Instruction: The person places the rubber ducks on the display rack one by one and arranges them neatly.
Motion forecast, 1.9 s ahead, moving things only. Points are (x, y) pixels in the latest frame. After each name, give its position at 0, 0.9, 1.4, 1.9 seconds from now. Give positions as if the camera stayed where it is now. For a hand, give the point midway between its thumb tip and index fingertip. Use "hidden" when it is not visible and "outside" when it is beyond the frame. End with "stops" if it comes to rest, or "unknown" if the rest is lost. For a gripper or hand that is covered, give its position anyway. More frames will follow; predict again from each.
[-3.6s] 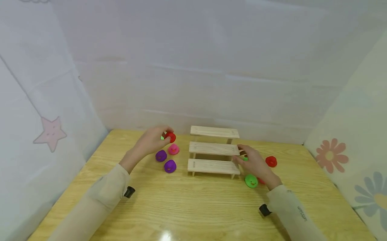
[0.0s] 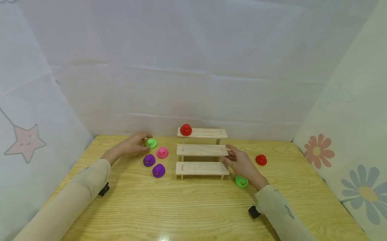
green rubber duck: (152, 143) (152, 143) (151, 142) (158, 136)
left hand: (145, 143) (147, 144) (146, 142) (154, 137)

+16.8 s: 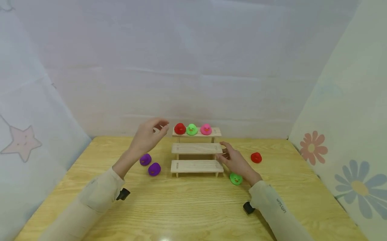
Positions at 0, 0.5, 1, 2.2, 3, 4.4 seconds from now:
purple rubber duck: (145, 159) (145, 159) (145, 159) (148, 156) (165, 146) (179, 147)
left hand: (164, 126) (144, 134) (141, 151) (145, 156) (162, 147) (177, 146)

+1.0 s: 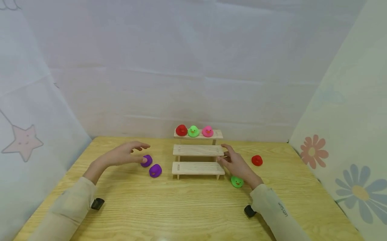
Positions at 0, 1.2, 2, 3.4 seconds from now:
purple rubber duck: (147, 161) (149, 157) (167, 147) (181, 149)
left hand: (143, 152) (146, 157) (164, 148) (178, 147)

